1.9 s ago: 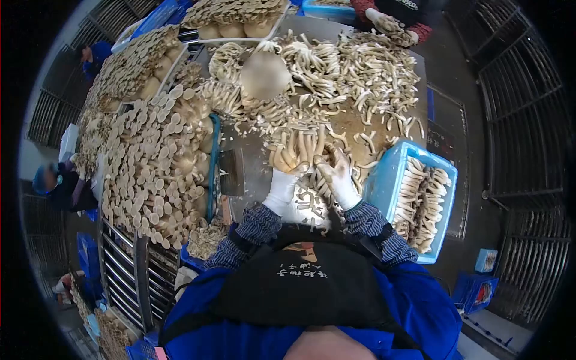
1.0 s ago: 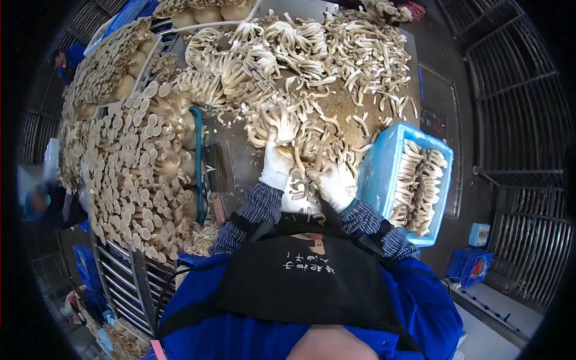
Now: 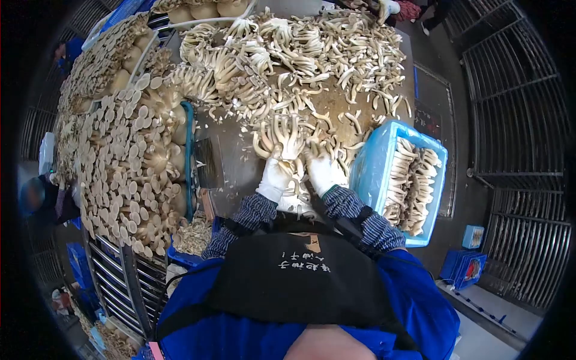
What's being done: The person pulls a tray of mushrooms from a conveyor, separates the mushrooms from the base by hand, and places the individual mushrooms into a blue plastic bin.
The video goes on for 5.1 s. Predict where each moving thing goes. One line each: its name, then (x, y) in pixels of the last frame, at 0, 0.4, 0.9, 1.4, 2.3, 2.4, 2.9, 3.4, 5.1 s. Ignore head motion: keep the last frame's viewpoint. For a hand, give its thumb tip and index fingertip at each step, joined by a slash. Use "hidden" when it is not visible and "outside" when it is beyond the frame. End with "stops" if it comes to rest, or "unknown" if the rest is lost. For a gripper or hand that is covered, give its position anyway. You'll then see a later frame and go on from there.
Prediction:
small mushroom cluster: (281, 138) (283, 130) (273, 133) (275, 134) (286, 133) (292, 132) (280, 127) (284, 125) (281, 143)
left hand: (274, 144)/(287, 134) (285, 143)/(291, 134) (277, 141)/(289, 137) (283, 149)/(295, 144) (284, 146)/(291, 140) (289, 143)/(296, 137) (279, 137)/(291, 130) (288, 138)/(301, 132) (284, 151)/(295, 148)
right hand: (310, 152)/(316, 144) (301, 141)/(311, 127) (305, 151)/(306, 141) (301, 156)/(304, 147) (322, 136)/(328, 134) (309, 144)/(314, 138) (308, 157)/(315, 151) (311, 160)/(313, 154) (292, 177)/(288, 159)

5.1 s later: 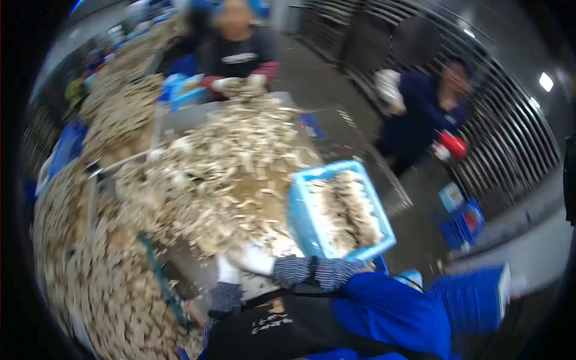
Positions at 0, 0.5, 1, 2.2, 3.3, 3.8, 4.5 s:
small mushroom cluster: (219, 238) (230, 232) (231, 234) (214, 233) (219, 234) (220, 236) (226, 230)
left hand: (228, 244)/(235, 237) (241, 240)/(235, 231) (235, 246)/(234, 238) (231, 243)/(223, 235) (232, 243)/(220, 230) (227, 244)/(215, 232) (235, 234)/(238, 233)
right hand: (234, 258)/(224, 246) (241, 233)/(240, 228) (243, 244)/(246, 230) (254, 238)/(253, 239) (251, 236)/(248, 236) (250, 230)/(244, 228) (238, 237)/(238, 232)

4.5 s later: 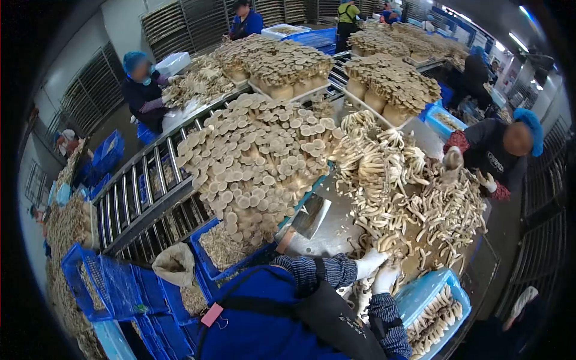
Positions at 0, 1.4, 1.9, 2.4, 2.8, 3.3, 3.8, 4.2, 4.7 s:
small mushroom cluster: (389, 243) (365, 220) (376, 218) (369, 211) hidden hidden hidden hidden hidden
large long-stemmed mushroom cluster: (373, 166) (373, 166) (373, 166) (373, 166) (373, 166) (373, 166) (380, 165) (379, 163) (399, 232)
single mushroom: hidden hidden hidden hidden hidden (427, 293) outside hidden hidden
left hand: (389, 252)/(389, 253) (363, 229)/(368, 218) (379, 228)/(377, 226) (371, 221)/(369, 213) (381, 240)/(384, 235) (373, 192)/(375, 166) (374, 182)/(376, 161) (371, 168)/(368, 159) (377, 234)/(385, 226)
right hand: (390, 257)/(392, 253) (415, 281)/(407, 281) outside (432, 358)/(436, 358) (408, 280)/(405, 276) (436, 301)/(431, 298) outside outside (414, 249)/(417, 237)

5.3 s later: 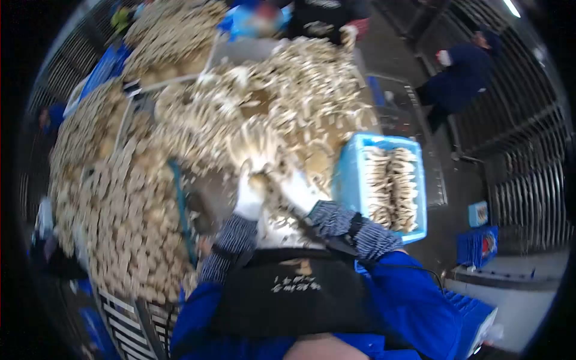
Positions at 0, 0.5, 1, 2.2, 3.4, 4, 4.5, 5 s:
large long-stemmed mushroom cluster: (255, 146) (245, 159) (247, 158) (250, 153) (244, 155) (247, 156) (253, 163) (261, 159)
left hand: (250, 162)/(263, 156) (230, 168)/(243, 151) (228, 171)/(243, 153) (229, 161)/(236, 142) (225, 168)/(237, 148) (235, 172)/(249, 153) (239, 175)/(255, 159) (245, 175)/(268, 168)
right hand: (269, 172)/(278, 153) (271, 171)/(270, 166) (274, 172)/(275, 164) (283, 163)/(286, 149) (272, 160)/(273, 155) (269, 172)/(270, 167) (277, 182)/(283, 174) (284, 174)/(280, 181)

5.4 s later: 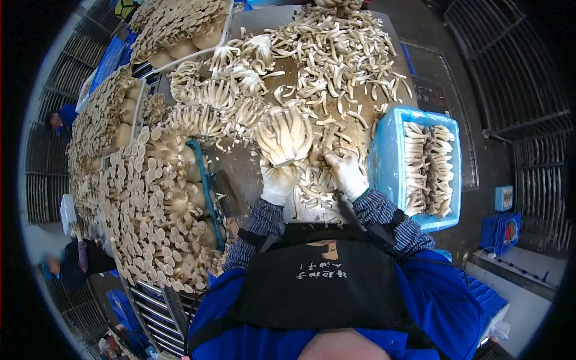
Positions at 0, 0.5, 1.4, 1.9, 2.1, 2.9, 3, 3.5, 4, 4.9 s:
large long-stemmed mushroom cluster: (284, 136) (289, 138) (294, 140) (300, 142) (297, 143) (280, 138) (277, 137) (286, 131) (280, 131) (288, 140)
left hand: (264, 151)/(283, 134) (269, 156)/(285, 137) (280, 159)/(290, 136) (291, 161)/(299, 146) (285, 166)/(298, 150) (278, 157)/(285, 141) (275, 155)/(281, 138) (302, 150)/(270, 133) (294, 149)/(278, 131) (300, 160)/(287, 134)
right hand: (332, 166)/(326, 156) (328, 147)/(325, 143) (311, 155)/(311, 151) (325, 144)/(331, 136) (319, 147)/(320, 151) (306, 155)/(307, 136) (309, 158)/(310, 140) (307, 150)/(314, 131) (303, 152)/(305, 147) (310, 143)/(314, 132)

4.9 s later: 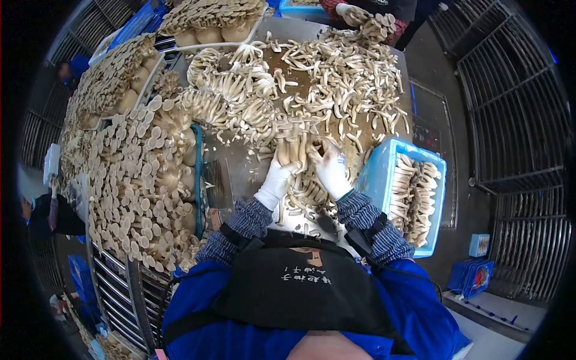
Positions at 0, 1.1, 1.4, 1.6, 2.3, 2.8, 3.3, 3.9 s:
large long-stemmed mushroom cluster: (292, 144) (294, 150) (276, 144) (284, 145) (295, 143) stops
left hand: (299, 165)/(292, 139) (299, 170)/(291, 141) (279, 159)/(283, 147) (289, 167)/(283, 144) (298, 176)/(292, 142) (293, 165)/(286, 139) (298, 160)/(300, 140) (302, 159)/(303, 146)
right hand: (313, 151)/(318, 142) (302, 159)/(302, 148) (316, 157)/(313, 150) (318, 155)/(331, 143) (312, 158)/(320, 142) (322, 147)/(320, 147) (321, 165)/(318, 158) (313, 162)/(317, 154)

